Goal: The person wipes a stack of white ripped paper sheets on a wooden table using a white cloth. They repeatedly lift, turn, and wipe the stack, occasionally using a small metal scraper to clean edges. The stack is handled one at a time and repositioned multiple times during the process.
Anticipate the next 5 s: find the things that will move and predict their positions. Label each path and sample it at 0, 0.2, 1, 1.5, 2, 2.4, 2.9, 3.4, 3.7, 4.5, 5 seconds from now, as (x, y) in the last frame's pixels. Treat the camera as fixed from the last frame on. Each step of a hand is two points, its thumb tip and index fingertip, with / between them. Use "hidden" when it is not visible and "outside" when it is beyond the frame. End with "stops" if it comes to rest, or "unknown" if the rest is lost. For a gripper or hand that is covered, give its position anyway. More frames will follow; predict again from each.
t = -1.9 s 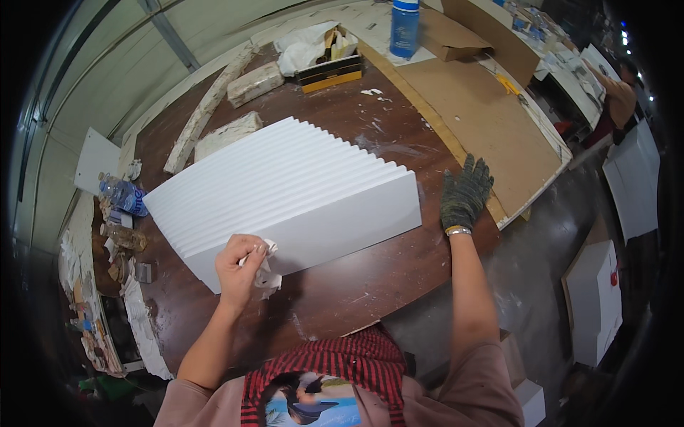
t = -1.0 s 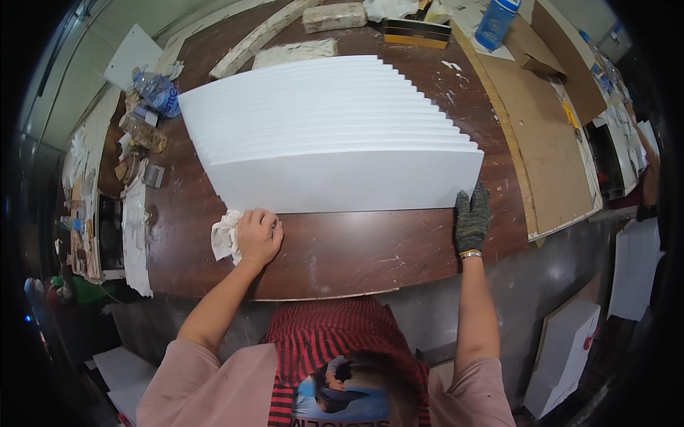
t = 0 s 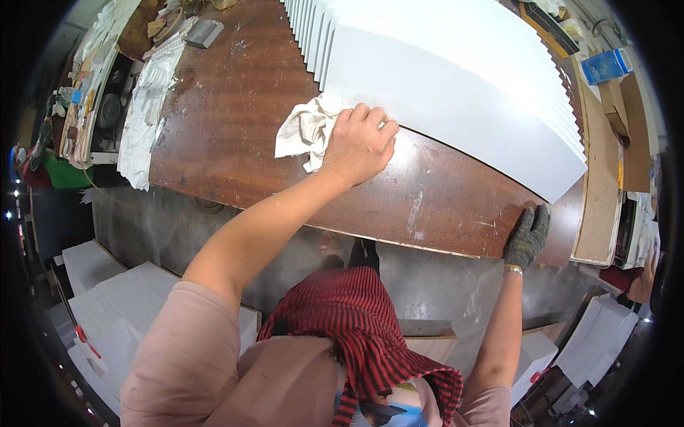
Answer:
stack of white boards: (444, 75) (444, 75) (428, 72) (417, 78) (423, 80) (426, 89) (416, 97) (393, 92) (387, 101) (385, 136) (404, 120)
white cloth: (305, 130) (305, 131) (251, 110) (227, 97) outside outside outside outside (228, 23) (254, 23) outside
left hand: (387, 139)/(388, 134) (386, 140)/(387, 135) (315, 95)/(312, 93) (272, 69)/(270, 57) outside outside outside outside outside (245, 11)/(258, 23) outside
right hand: (530, 210)/(541, 207) (526, 210)/(538, 208) (584, 159)/(567, 145) (556, 160)/(549, 152) (541, 161)/(544, 150) (558, 163)/(549, 151) (565, 119)/(543, 101) (559, 96)/(535, 81) (559, 98)/(538, 82) (568, 134)/(556, 118) (564, 137)/(553, 121)

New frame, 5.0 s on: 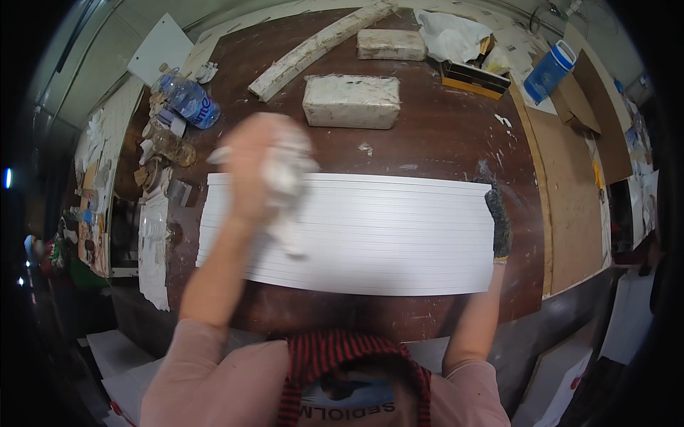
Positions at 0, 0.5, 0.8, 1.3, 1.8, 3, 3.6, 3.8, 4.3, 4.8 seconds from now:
stack of white boards: (351, 233) (350, 225) (355, 217) (349, 213) (347, 215) (334, 216) (353, 207) (353, 215) (337, 211) (335, 224)
white cloth: (286, 181) (250, 160) (258, 217) (186, 220) (170, 195) (440, 218) (326, 258) (190, 248) (337, 264) (195, 264)
left hand: (280, 145)/(294, 151) (272, 162)/(265, 143) (293, 239)/(290, 212) (233, 213)/(228, 192) (205, 178)/(200, 168) (445, 280)/(474, 249) (327, 264)/(345, 244) (239, 232)/(249, 214) (354, 290)/(379, 274) (187, 255)/(183, 240)
right hand: (498, 204)/(488, 188) (493, 195)/(483, 179) (492, 190)/(482, 175) (490, 186)/(481, 172) (489, 188)/(480, 174) (487, 195)/(484, 178) (487, 193)/(484, 176) (489, 194)/(485, 177) stops

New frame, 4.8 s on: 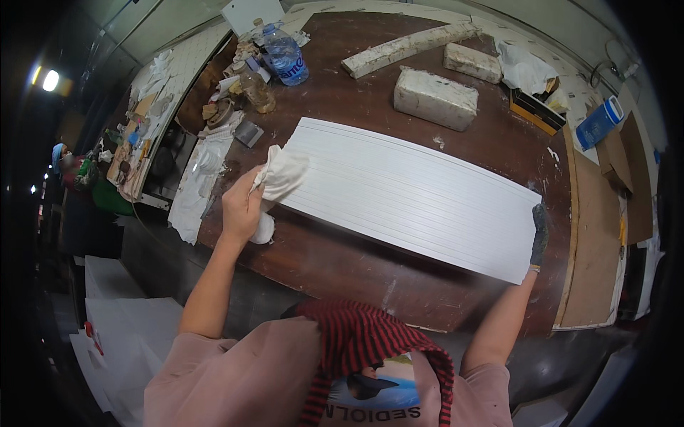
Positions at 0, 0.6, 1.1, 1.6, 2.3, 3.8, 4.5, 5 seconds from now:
stack of white boards: (404, 194) (397, 193) (391, 186) (395, 202) (413, 175) (433, 121) (414, 123) (423, 116)
white cloth: (278, 179) (256, 208) (259, 186) (281, 164) stops
left hand: (252, 183)/(252, 169) (276, 137)/(281, 153) (299, 125)/(294, 154) (311, 148)/(299, 173) (330, 137)/(316, 161) (314, 105)/(319, 90) (318, 96)/(324, 92) (282, 180)/(275, 196)
right hand: (534, 211)/(534, 198) (532, 224)/(528, 213) (537, 227)/(529, 217) (540, 227)/(525, 227) (535, 219)/(522, 220) (518, 190)/(539, 152) (527, 184)/(538, 157) (517, 258)/(508, 258)

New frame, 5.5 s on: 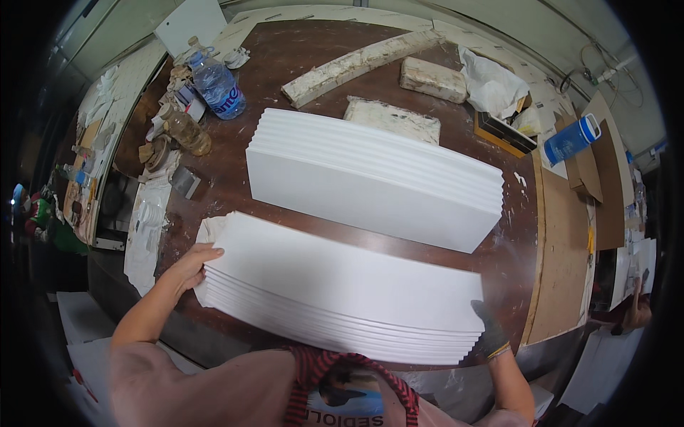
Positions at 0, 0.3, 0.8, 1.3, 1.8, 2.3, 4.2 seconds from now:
stack of white boards: (374, 176) (374, 176) (374, 176) (375, 203) (372, 199) (362, 200) (383, 201)
smaller stack of white boards: (342, 288) (363, 242) (370, 228) hidden hidden hidden hidden
white cloth: (211, 233) (211, 233) (211, 233) (222, 268) (220, 202) (246, 134) (297, 306)
left hand: (222, 251)/(230, 250) (228, 225)/(229, 185) (242, 229)/(236, 164) (225, 247)/(223, 226) (201, 149)/(210, 144) (252, 133)/(265, 139) (243, 264)/(236, 246)
right hand: (471, 312)/(464, 303) (490, 287)/(503, 250) (477, 271)/(494, 240) (491, 255)/(503, 230) (499, 188)/(493, 182) (505, 191)/(499, 182) (420, 215)/(443, 189)

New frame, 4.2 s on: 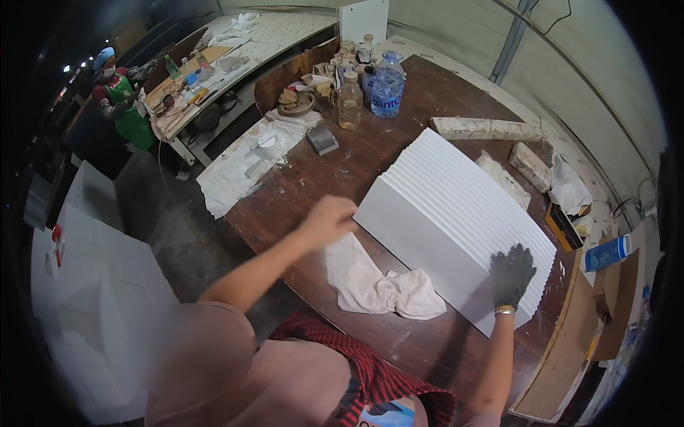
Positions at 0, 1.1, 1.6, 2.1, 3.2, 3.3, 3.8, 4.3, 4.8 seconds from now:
gray sanding block: (323, 140) (408, 134) (426, 118) (362, 181) (561, 264) (552, 297) (557, 261) (481, 151) (338, 170)
left hand: (352, 230)/(355, 212) (395, 149)/(408, 135) (416, 129)/(425, 115) (341, 189)/(367, 177) (545, 278)/(557, 273) (538, 294)/(550, 296) (545, 264)/(554, 260) (464, 164)/(474, 143) (308, 168)/(305, 150)
right hand: (497, 255)/(517, 244) (478, 244)/(490, 235) (474, 243)/(489, 234) (475, 240)/(490, 233) (469, 230)/(484, 217) (457, 220)/(479, 216) (455, 223)/(481, 217) (457, 224)/(476, 219) (474, 235)/(486, 227)

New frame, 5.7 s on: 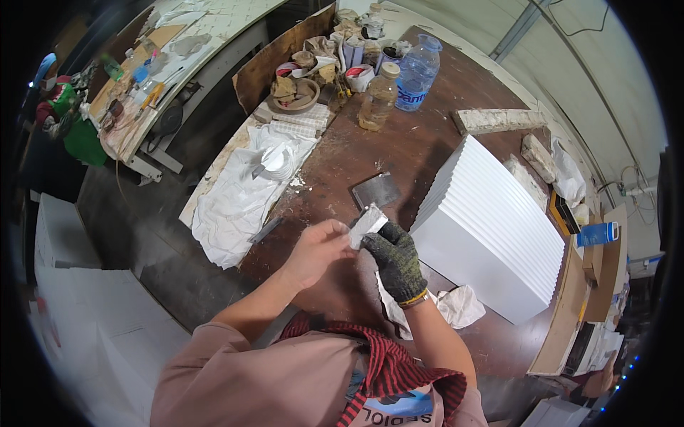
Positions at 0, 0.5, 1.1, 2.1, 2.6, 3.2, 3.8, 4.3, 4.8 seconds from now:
white cloth: (451, 307) (451, 307) (451, 307) (451, 307) (451, 307) (451, 307) (381, 273) (385, 210) (386, 207)
small white putty spreader: (367, 225) (377, 224) (324, 183) (297, 172) (306, 173) (402, 188) (453, 199) (448, 187) (442, 179)
thin metal scraper: (260, 169) (248, 176) (246, 153) (261, 177) (281, 188) (256, 168) stops
left hand: (340, 234)/(345, 231) (248, 182)/(241, 175) (251, 166)/(248, 166) (264, 186)/(263, 186) (278, 194)/(275, 198) (264, 180)/(259, 172) (385, 295)/(394, 277) (366, 209)/(385, 199) (372, 215)/(386, 201)
right hand: (369, 239)/(366, 222) (381, 226)/(374, 214) (329, 186)/(324, 182) (300, 200)/(296, 171) (309, 192)/(303, 178) (413, 200)/(411, 192) (447, 203)/(457, 201) (445, 202)/(454, 202) (441, 196)/(449, 190)

